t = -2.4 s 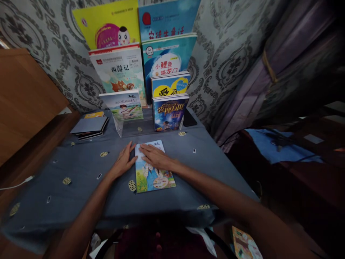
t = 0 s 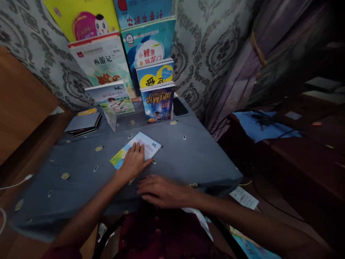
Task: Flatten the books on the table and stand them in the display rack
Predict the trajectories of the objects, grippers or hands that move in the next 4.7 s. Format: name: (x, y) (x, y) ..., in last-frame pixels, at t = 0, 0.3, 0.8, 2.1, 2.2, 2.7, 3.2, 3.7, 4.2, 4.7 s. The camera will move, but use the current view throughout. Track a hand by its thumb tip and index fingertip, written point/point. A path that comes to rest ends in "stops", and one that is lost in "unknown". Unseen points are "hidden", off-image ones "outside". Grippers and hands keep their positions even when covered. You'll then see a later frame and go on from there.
light blue book with a girl in a straw hat: (135, 153) (135, 155) (136, 153) (126, 154) (126, 155) (129, 156) (128, 156) (124, 142) (122, 138) (106, 100)
left hand: (151, 158)/(144, 146) (150, 157)/(149, 152) (148, 153)/(147, 156) (132, 174)/(137, 167) (132, 174)/(138, 167) (123, 152)/(121, 144) (120, 145)/(120, 142) (103, 137)/(115, 138) (98, 139)/(112, 142) (78, 106)/(90, 101)
right hand: (143, 197)/(136, 195) (161, 144)/(154, 141) (166, 140)/(160, 133) (143, 150)/(138, 147) (141, 158)/(135, 155) (142, 162)/(136, 155) (145, 157)/(141, 143) (142, 142)/(138, 141) (137, 139)/(135, 136) (124, 103)/(120, 96)

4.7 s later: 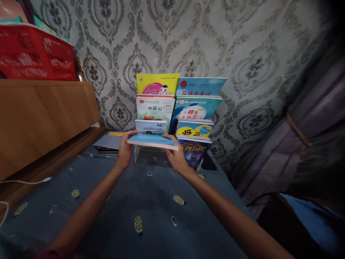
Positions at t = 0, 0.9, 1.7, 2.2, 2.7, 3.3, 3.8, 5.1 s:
light blue book with a girl in a straw hat: (153, 141) (151, 133) stops
plain gray notebook: (109, 142) (109, 142) (109, 142) (109, 142) (109, 142) (109, 145) (110, 171) (152, 196)
left hand: (129, 137)/(136, 134) (140, 129)/(139, 129) (138, 129)/(139, 129) (137, 129)/(139, 130) (129, 143)/(126, 139) (115, 154)/(117, 152) (120, 186)/(122, 186) (134, 186)/(139, 184)
right hand: (163, 145)/(161, 137) (159, 138)/(160, 133) (162, 137)/(161, 133) (162, 139)/(161, 135) (161, 142)/(162, 136) (160, 164)/(158, 154) (157, 189)/(151, 184) (155, 194)/(149, 190)

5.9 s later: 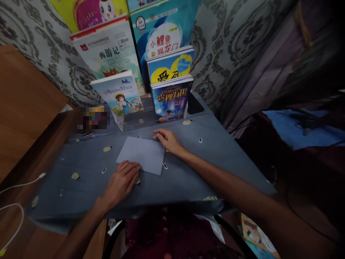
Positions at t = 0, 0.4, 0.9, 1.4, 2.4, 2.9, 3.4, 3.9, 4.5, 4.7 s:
plain gray notebook: (141, 155) (141, 155) (141, 155) (141, 155) (149, 196) (137, 152) (145, 157) stops
left hand: (137, 171)/(143, 166) (149, 158)/(154, 153) (163, 165)/(168, 163) (163, 152)/(167, 147) (141, 208)/(152, 200) (113, 147)/(119, 145) (127, 153)/(129, 145) stops
right hand: (157, 134)/(151, 133) (159, 133)/(153, 132) (162, 128)/(157, 128) (162, 127)/(157, 126) (168, 197)/(159, 184) (153, 153)/(158, 159) (158, 153)/(161, 155) (129, 153)/(122, 145) (151, 141)/(145, 134) (152, 139)/(146, 133)

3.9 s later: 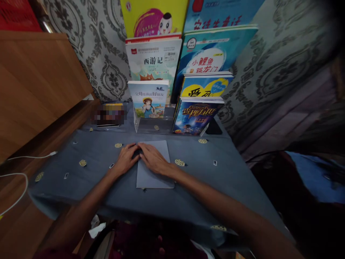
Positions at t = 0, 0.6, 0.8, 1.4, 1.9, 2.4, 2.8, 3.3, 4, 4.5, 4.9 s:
plain gray notebook: (155, 163) (155, 163) (155, 163) (155, 163) (155, 163) (155, 163) (155, 163) (155, 163) (155, 164) (153, 145) (150, 150)
left hand: (139, 154)/(142, 147) (140, 154)/(142, 149) (140, 154)/(142, 147) (163, 163)/(173, 161) (159, 174)/(170, 171) (139, 147)/(145, 146) (140, 149)/(146, 146) (141, 149)/(145, 146) (145, 153)/(143, 144) (138, 142)/(142, 132) (136, 156)/(142, 144)
right hand: (141, 155)/(136, 145) (164, 149)/(159, 140) (165, 148)/(160, 140) (165, 145)/(159, 140) (164, 149)/(160, 141) (143, 166)/(137, 158) (138, 191)/(128, 183) (155, 180)/(153, 165) (158, 164)/(159, 150) (166, 144)/(164, 137) (165, 157)/(163, 157)

